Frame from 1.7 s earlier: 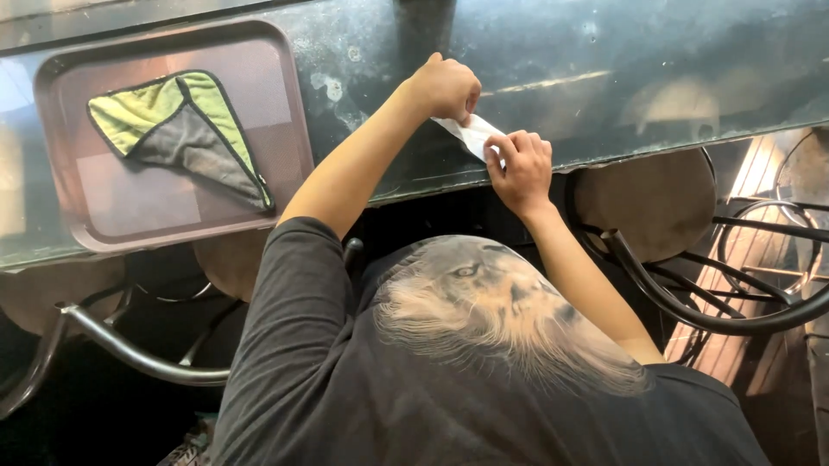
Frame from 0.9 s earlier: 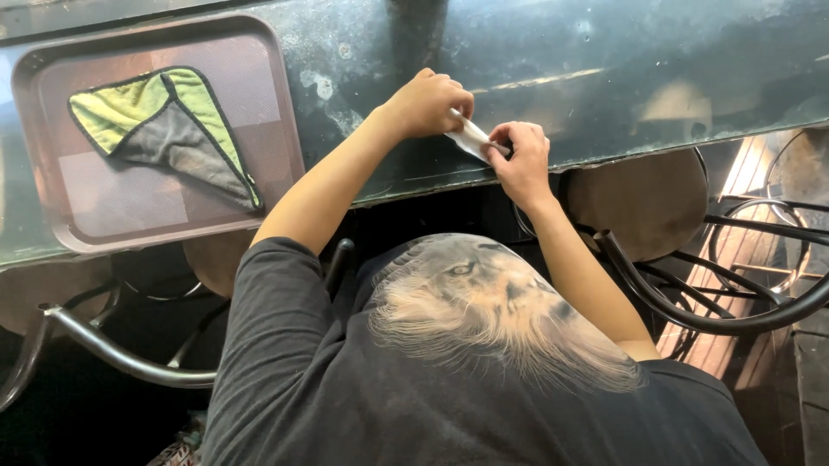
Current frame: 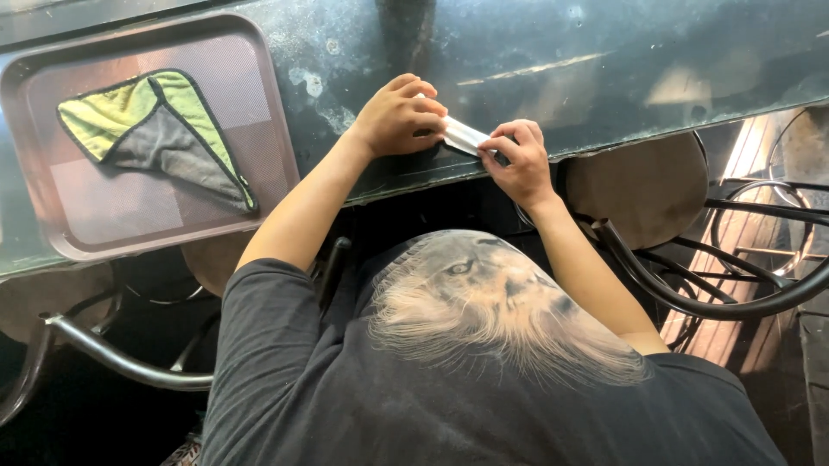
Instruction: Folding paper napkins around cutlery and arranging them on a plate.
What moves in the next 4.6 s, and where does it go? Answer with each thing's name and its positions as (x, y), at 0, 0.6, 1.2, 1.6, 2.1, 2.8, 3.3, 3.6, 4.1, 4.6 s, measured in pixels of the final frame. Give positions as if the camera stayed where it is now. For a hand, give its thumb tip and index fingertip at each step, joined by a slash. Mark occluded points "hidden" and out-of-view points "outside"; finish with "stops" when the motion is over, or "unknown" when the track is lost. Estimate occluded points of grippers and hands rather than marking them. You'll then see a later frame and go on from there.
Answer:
cutlery wrapped in white paper napkin: (461, 133) (462, 134) (458, 122) (438, 120) (444, 117) (441, 114) (432, 114) (432, 114) hidden hidden
left hand: (438, 131)/(434, 129) (445, 124)/(442, 120) (436, 119)/(441, 110) (404, 100)/(408, 88) (404, 117)/(409, 104) (397, 195)/(402, 174) (352, 317)/(307, 319) (401, 353)/(364, 343) outside outside
right hand: (483, 152)/(485, 147) (477, 141)/(480, 131) (477, 134)/(475, 124) (479, 144)/(479, 127) (481, 139)/(480, 129) (481, 154)/(479, 123) (492, 124)/(496, 92) (458, 162)/(461, 130) outside outside

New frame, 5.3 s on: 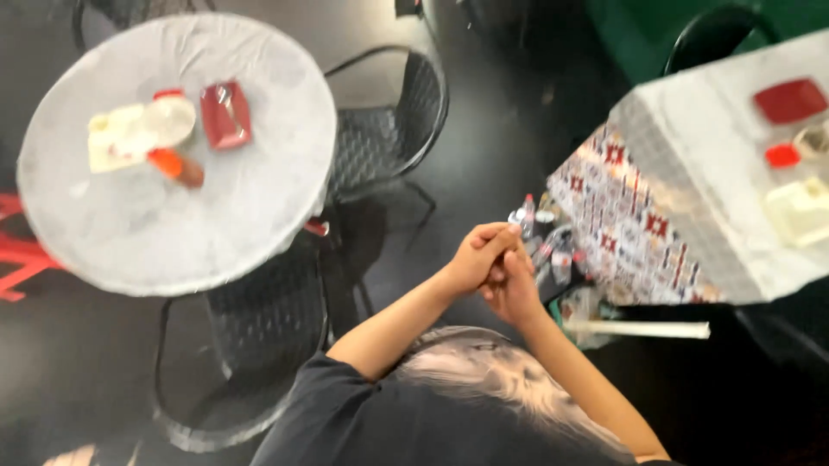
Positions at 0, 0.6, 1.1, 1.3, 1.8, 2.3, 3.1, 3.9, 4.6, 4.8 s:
left hand: (517, 226)/(519, 254) outside outside outside outside outside outside outside outside outside
right hand: (512, 250)/(492, 233) outside outside outside outside outside outside outside outside outside

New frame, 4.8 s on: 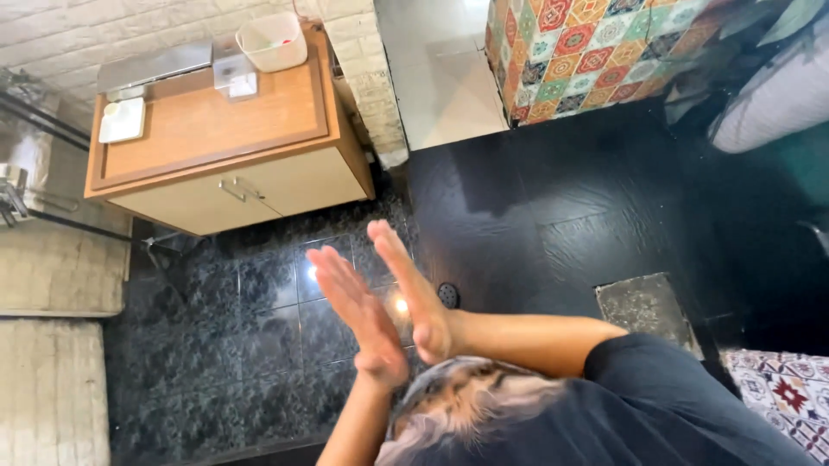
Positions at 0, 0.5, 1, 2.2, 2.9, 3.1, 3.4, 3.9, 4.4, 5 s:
left hand: (370, 371)/(327, 269) (295, 163)/(270, 129) (291, 143)/(332, 85) (235, 145)/(280, 102) (473, 135)/(505, 111) (471, 94)/(490, 78) (473, 137)/(459, 97) (495, 204)/(445, 170) (641, 94)/(583, 50) (704, 19)/(647, 12)
right hand: (414, 343)/(373, 250) (381, 162)/(352, 61) (307, 133)/(339, 72) (257, 172)/(303, 128) (460, 163)/(444, 118) (502, 147)/(478, 108) (471, 187)/(434, 155) (546, 271)/(477, 241) (762, 101)/(715, 46) (710, 26)/(657, 28)

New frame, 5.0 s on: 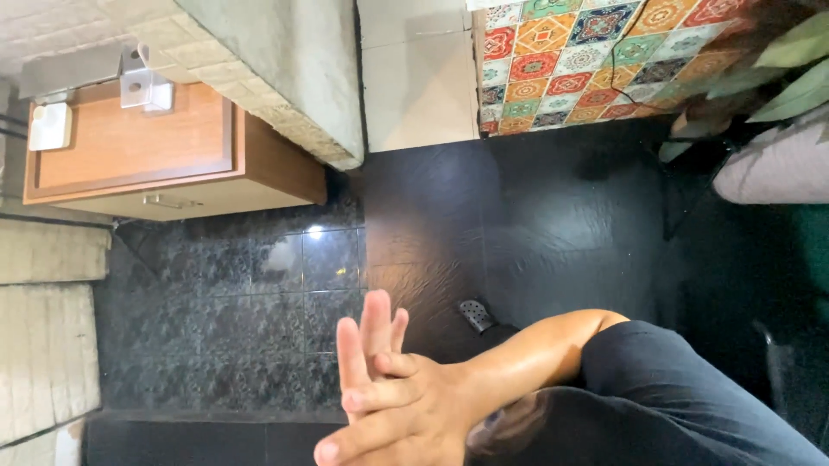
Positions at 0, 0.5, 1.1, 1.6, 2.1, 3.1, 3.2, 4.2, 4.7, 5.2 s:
left hand: (345, 405)/(335, 325) (321, 459)/(272, 320) outside outside outside outside outside outside outside outside
right hand: (333, 432)/(332, 358) outside/(430, 453) outside outside outside outside outside outside unknown

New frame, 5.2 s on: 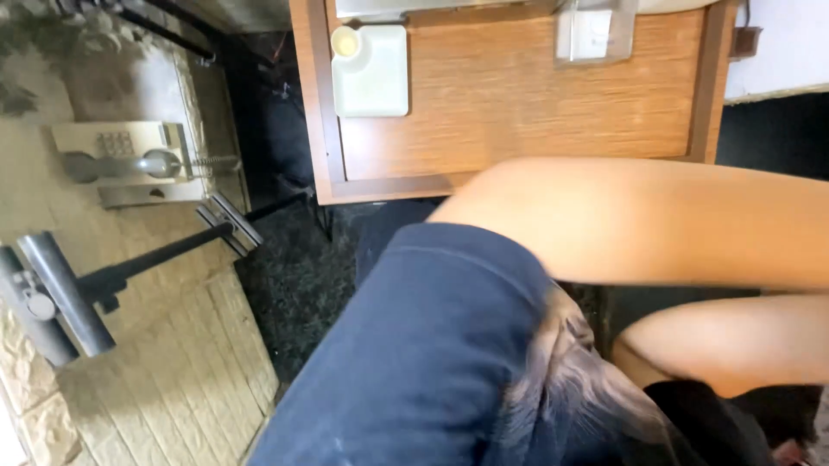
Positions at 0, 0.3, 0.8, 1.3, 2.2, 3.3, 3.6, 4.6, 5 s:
square cream plate with sauce cup: (370, 70) (370, 70) (416, 89) (660, 225) outside outside outside outside outside
left hand: (696, 84)/(701, 7) (471, 94)/(463, 43) (428, 132)/(434, 120) (656, 173)/(648, 172) outside outside outside outside outside
right hand: (823, 62)/outside (600, 116)/(601, 95) (546, 178)/(546, 164) (719, 250)/(691, 225) outside outside outside outside outside

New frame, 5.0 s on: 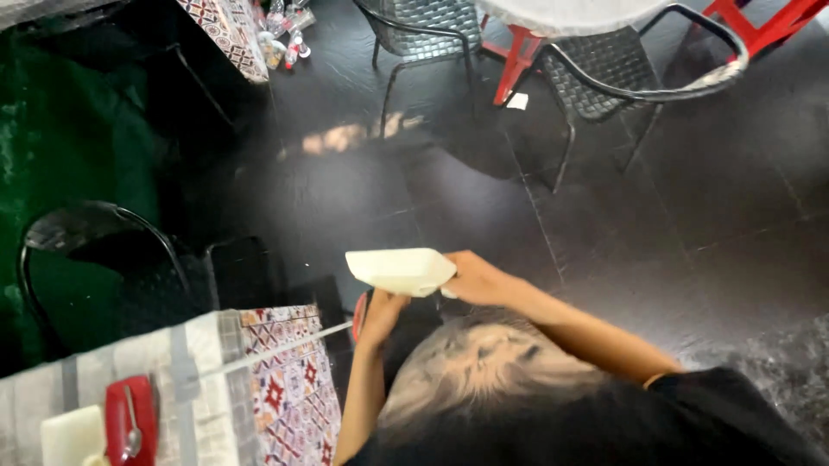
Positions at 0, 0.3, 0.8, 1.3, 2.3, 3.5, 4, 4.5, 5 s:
square cream plate with sauce cup: (400, 271) (362, 165) outside outside outside outside outside outside outside
left hand: (406, 297)/(404, 277) (348, 180)/(349, 169) outside outside outside outside outside outside outside
right hand: (436, 280)/(425, 275) (392, 168)/(381, 159) outside outside outside outside outside outside outside

